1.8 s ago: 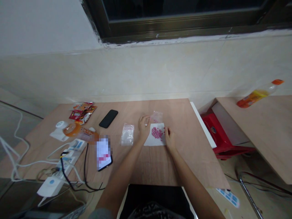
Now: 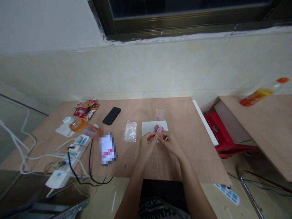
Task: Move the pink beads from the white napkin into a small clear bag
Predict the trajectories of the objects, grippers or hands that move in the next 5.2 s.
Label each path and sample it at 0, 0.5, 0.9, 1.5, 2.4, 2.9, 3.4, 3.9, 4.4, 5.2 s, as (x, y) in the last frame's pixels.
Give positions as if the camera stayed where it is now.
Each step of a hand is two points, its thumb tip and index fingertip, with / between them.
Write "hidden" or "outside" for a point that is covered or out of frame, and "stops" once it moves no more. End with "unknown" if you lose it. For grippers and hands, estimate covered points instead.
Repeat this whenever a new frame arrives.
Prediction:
small clear zip bag: (158, 133) (157, 133) (157, 132) (158, 136) (158, 135) (155, 136) stops
left hand: (158, 135)/(158, 136) (155, 136)/(158, 138) (155, 137)/(157, 138) (153, 136)/(155, 139) (147, 135)/(149, 134) (146, 135)/(149, 136) (150, 136)/(148, 134) (148, 132)/(148, 134) (149, 135)/(147, 133) (150, 138)/(148, 135)
right hand: (156, 136)/(156, 138) (157, 136)/(157, 140) (156, 136)/(157, 139) (163, 134)/(164, 139) (163, 129)/(157, 132) (159, 131)/(154, 132) (158, 132)/(154, 133) (159, 131)/(154, 134) (157, 132)/(156, 137) (159, 133)/(157, 138)

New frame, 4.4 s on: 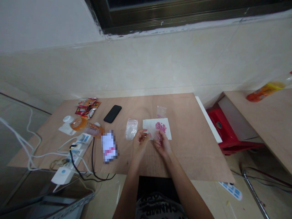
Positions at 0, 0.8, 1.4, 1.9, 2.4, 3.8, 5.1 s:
small clear zip bag: (153, 134) (155, 135) (153, 135) (132, 134) (131, 131) stops
small clear zip bag: (162, 112) (162, 112) (162, 112) (162, 112) (162, 112) (156, 109) (147, 130)
left hand: (150, 133)/(147, 131) (151, 137)/(149, 133) (148, 136)/(147, 132) (128, 131)/(128, 128) (136, 139)/(134, 135) (156, 114)/(156, 114) (144, 131)/(146, 131)
right hand: (158, 130)/(157, 135) (160, 131)/(159, 136) (157, 131)/(157, 136) (160, 121)/(162, 128) (160, 122)/(162, 126) (160, 122)/(161, 124) (161, 126)/(160, 129)

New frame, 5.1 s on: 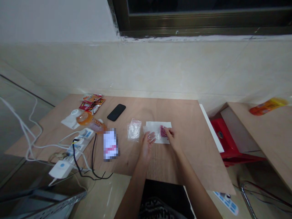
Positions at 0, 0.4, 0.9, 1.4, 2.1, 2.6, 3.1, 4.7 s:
small clear zip bag: (151, 132) (162, 132) (160, 134) (160, 134) (160, 134) (159, 136) (165, 138) (157, 138)
left hand: (148, 133)/(150, 133) (152, 134)/(146, 130) (160, 135)/(158, 135) (161, 134)/(164, 138) (160, 135)/(160, 138) (154, 132)/(155, 134) (150, 133)/(154, 135) (153, 138)/(150, 132)
right hand: (165, 129)/(163, 133) (163, 136)/(162, 140) (161, 138)/(161, 142) (161, 138)/(160, 142) (159, 140)/(159, 144) (160, 142)/(161, 146) (168, 140)/(169, 145) (160, 136)/(159, 138)

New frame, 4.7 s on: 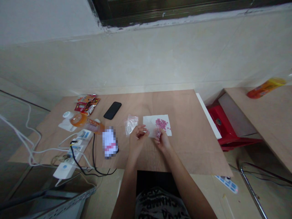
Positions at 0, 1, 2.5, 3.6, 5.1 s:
small clear zip bag: (153, 132) (139, 126) (129, 129) stops
left hand: (149, 132)/(145, 127) (140, 131)/(132, 124) (133, 134)/(125, 132) (143, 130)/(139, 128) (151, 128)/(150, 130)
right hand: (156, 129)/(156, 131) (157, 124)/(159, 132) (161, 119)/(162, 122) (168, 126)/(168, 126) (171, 127)/(171, 126)

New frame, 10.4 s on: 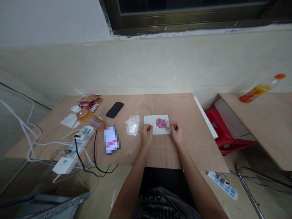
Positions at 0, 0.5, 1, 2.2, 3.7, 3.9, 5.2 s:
small clear zip bag: (132, 127) (132, 127) (132, 127) (132, 127) (134, 121) (134, 122) (157, 129)
left hand: (152, 126)/(152, 127) (152, 126)/(152, 127) (152, 126)/(152, 127) (152, 126)/(152, 127) (140, 124)/(130, 120) (141, 125)/(132, 120) (159, 132)/(155, 124)
right hand: (172, 126)/(171, 126) (171, 126)/(171, 126) (172, 126)/(171, 126) (172, 125)/(171, 126) (171, 125)/(171, 125) (171, 125)/(170, 125) (164, 127)/(164, 128)

